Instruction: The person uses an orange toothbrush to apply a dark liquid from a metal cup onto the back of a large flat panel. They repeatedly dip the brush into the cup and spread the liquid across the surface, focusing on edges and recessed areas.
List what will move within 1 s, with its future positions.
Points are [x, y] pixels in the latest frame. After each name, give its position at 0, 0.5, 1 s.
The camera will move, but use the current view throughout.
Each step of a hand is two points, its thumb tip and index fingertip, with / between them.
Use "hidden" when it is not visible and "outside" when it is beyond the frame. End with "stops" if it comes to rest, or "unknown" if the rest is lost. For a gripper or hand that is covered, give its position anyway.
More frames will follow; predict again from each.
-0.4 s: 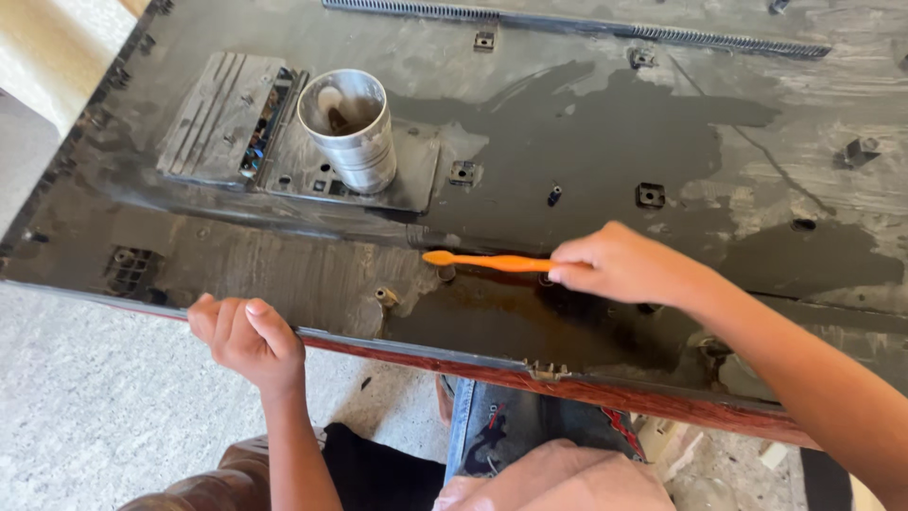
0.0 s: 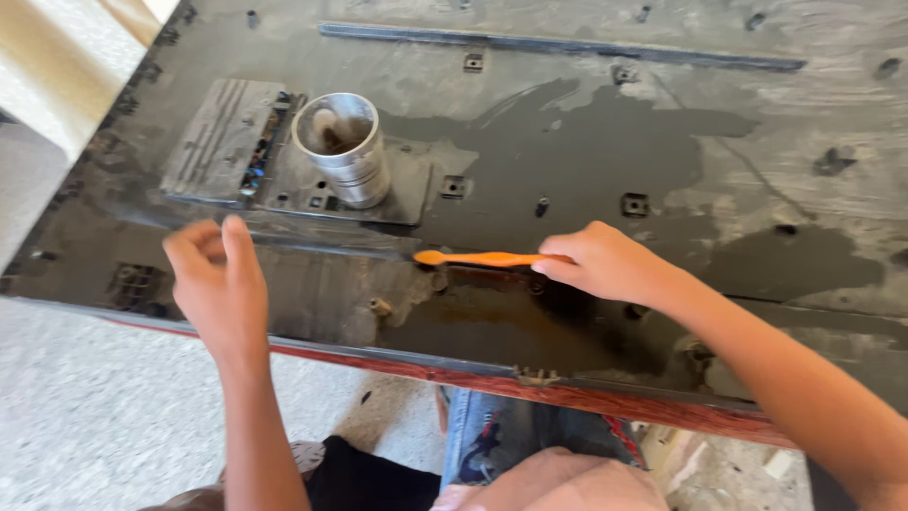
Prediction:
metal cup: [345, 150] [342, 155] [303, 158]
left hand: [241, 224]/[218, 230] [378, 160]/[274, 89] [336, 146]/[231, 97]
right hand: [541, 262]/[546, 260] [538, 264]/[545, 262] [545, 283]/[549, 286]

